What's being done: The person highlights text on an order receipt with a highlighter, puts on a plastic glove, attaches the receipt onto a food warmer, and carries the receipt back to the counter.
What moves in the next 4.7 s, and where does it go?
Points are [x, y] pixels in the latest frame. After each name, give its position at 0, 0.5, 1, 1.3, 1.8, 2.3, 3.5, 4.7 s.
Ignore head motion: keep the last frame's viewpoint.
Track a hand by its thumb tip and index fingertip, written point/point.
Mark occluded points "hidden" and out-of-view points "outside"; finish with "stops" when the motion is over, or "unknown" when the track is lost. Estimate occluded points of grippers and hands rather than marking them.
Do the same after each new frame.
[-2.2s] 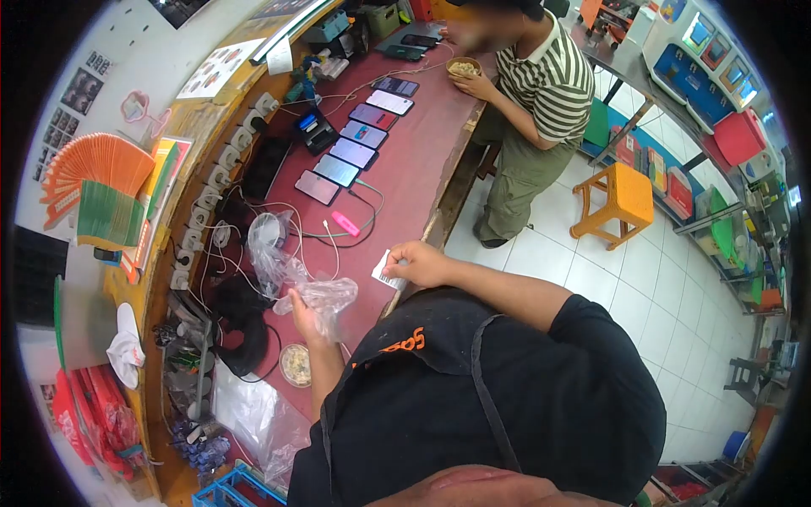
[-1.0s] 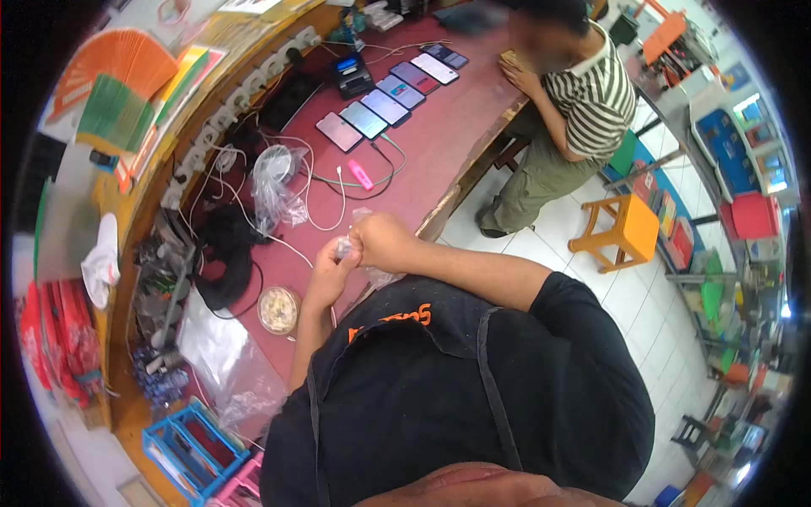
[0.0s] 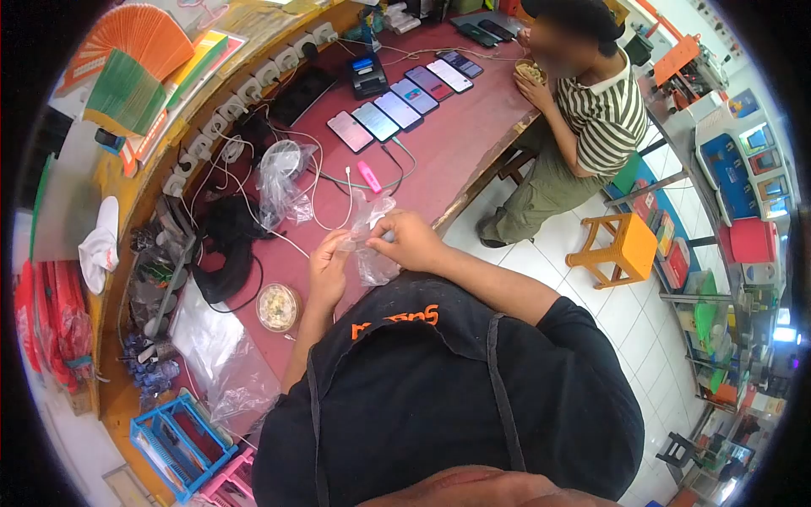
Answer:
white order receipt: [387, 234] [380, 225] [379, 227] [377, 219] [373, 212] [383, 207] [391, 233] hidden
clear plastic glove: [367, 237] [359, 235] [360, 228] [349, 221] [335, 223] [326, 230] [360, 236] [352, 246]
left hand: [349, 239]/[358, 235] [341, 236]/[352, 238] [348, 238]/[357, 238] [340, 233]/[343, 234] [306, 228]/[320, 220] [273, 232]/[291, 220] [360, 245]/[361, 245] [328, 240]/[326, 236]
right hand: [371, 241]/[376, 235] [368, 245]/[377, 237] [375, 241]/[380, 237] [372, 236]/[380, 231] [363, 242]/[368, 222] [371, 230]/[379, 214] [380, 249]/[399, 241] [382, 237]/[388, 222]

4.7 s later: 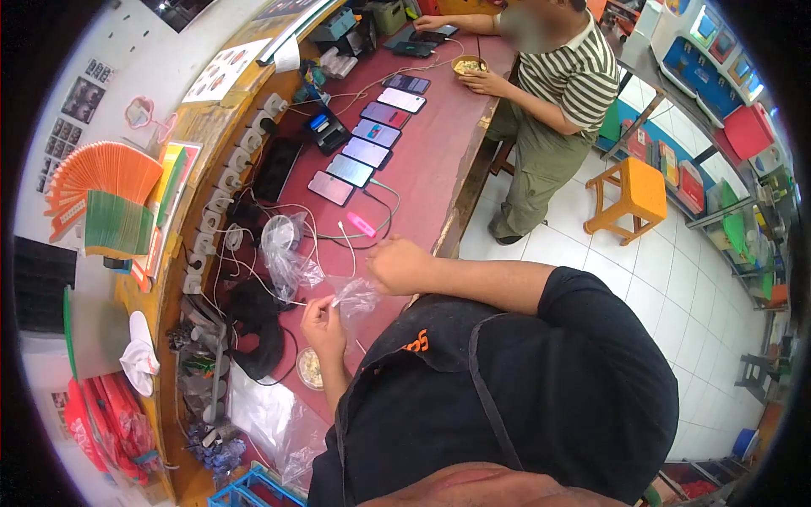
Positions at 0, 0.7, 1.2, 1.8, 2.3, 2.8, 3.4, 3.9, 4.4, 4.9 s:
clear plastic glove: [355, 298] [354, 302] [393, 251] [546, 255] [712, 346] hidden hidden hidden hidden hidden
left hand: [333, 299]/[330, 296] [376, 314]/[377, 303] [373, 253]/[375, 245] [534, 242]/[538, 226] [716, 317]/[726, 316] unknown
right hand: [378, 282]/[380, 266] [370, 286]/[385, 283] [410, 290]/[416, 286] [551, 303]/[559, 307] [695, 373]/[695, 378] [777, 347]/[776, 352] unknown

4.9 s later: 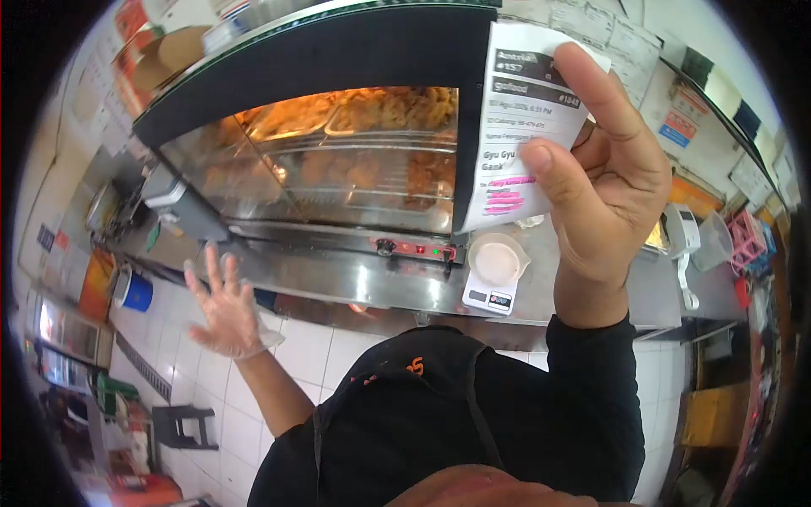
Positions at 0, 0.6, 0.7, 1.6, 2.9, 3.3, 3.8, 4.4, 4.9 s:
white order receipt: [522, 124] [440, 60] [429, 55] [370, 55] [445, 30] [427, 26] [413, 26] stops
clear plastic glove: [229, 313] [214, 220] [216, 216] [216, 215] [204, 212] [196, 212] [180, 225] [188, 287] [183, 284]
left hand: [192, 331]/[191, 259] [180, 215]/[203, 172] [184, 211]/[208, 172] [193, 201]/[212, 178] [189, 202]/[186, 190] [185, 202]/[184, 189] [171, 218]/[170, 205] [175, 278]/[183, 265] [171, 276]/[178, 263]
right hand: [536, 137]/[578, 55] [420, 26]/outside [399, 24]/outside [313, 34]/outside outside [402, 6]/outside outside [238, 8]/[243, 4] [227, 10]/outside

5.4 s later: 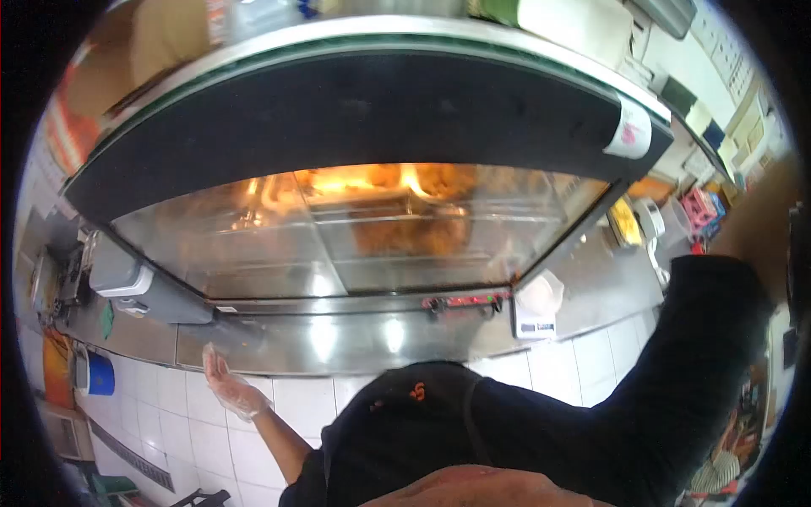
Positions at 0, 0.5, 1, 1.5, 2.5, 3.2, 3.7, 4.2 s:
clear plastic glove: [244, 387] [293, 326] [341, 317] [301, 408] [337, 408] [341, 415] [345, 421] [349, 425]

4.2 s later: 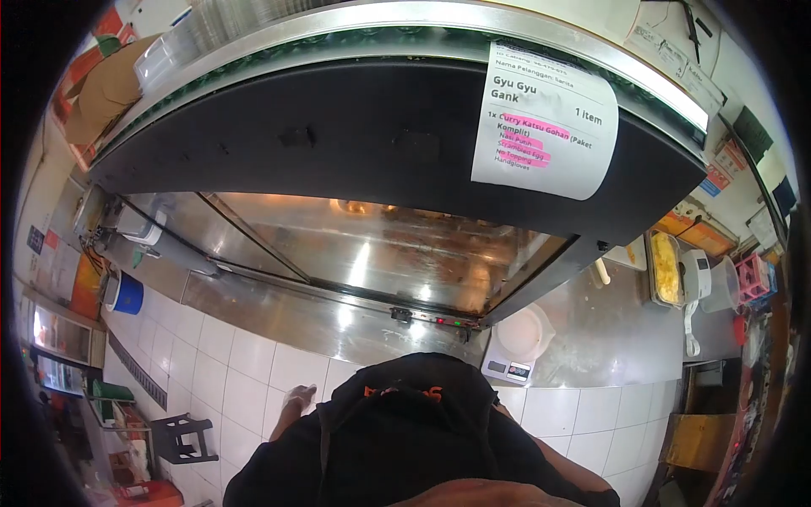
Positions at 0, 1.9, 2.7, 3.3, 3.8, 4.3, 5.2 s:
white order receipt: [545, 122] [592, 134] outside outside outside [696, 502] [705, 504]
clear plastic glove: [300, 398] hidden hidden [650, 414] hidden hidden [727, 436]
left hand: [315, 386]/[309, 389] [315, 362]/[312, 362] [454, 428]/[446, 422] [650, 426]/[646, 419] [672, 444]/[669, 438] [708, 425]/[705, 420] [727, 442]/[723, 443]
right hand: [456, 414]/[449, 399] [560, 181]/[657, 131] outside outside outside [698, 504]/[700, 503] [708, 505]/[709, 504]

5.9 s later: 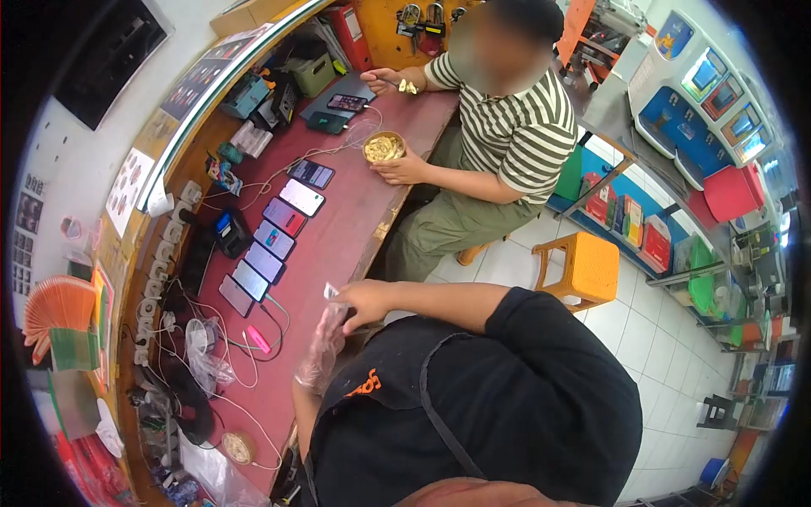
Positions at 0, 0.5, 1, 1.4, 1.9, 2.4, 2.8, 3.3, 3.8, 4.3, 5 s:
white order receipt: [333, 294] [358, 305] [323, 292] [385, 252] [399, 258] [408, 251] [416, 257] [391, 268] [376, 289] stops
clear plastic glove: [322, 347] [324, 347] [333, 326] [336, 349] [352, 339] hidden hidden hidden hidden hidden hidden
left hand: [308, 329]/[331, 313] [319, 343]/[336, 323] [339, 337]/[319, 295] [328, 385]/[332, 368] [354, 354]/[361, 345] [371, 302]/[371, 294] [370, 334]/[372, 326] [349, 322]/[343, 298] [369, 312]/[363, 284] [369, 309]/[367, 285] [369, 313]/[368, 290]
right hand: [346, 321]/[339, 303] [358, 303]/[369, 298] [349, 309]/[340, 304] [394, 271]/[379, 250] [410, 265]/[394, 252] [417, 255]/[401, 238] [424, 263]/[410, 243] [401, 276]/[380, 252] [393, 297]/[363, 265] [398, 298]/[377, 259] [461, 303]/[459, 316]

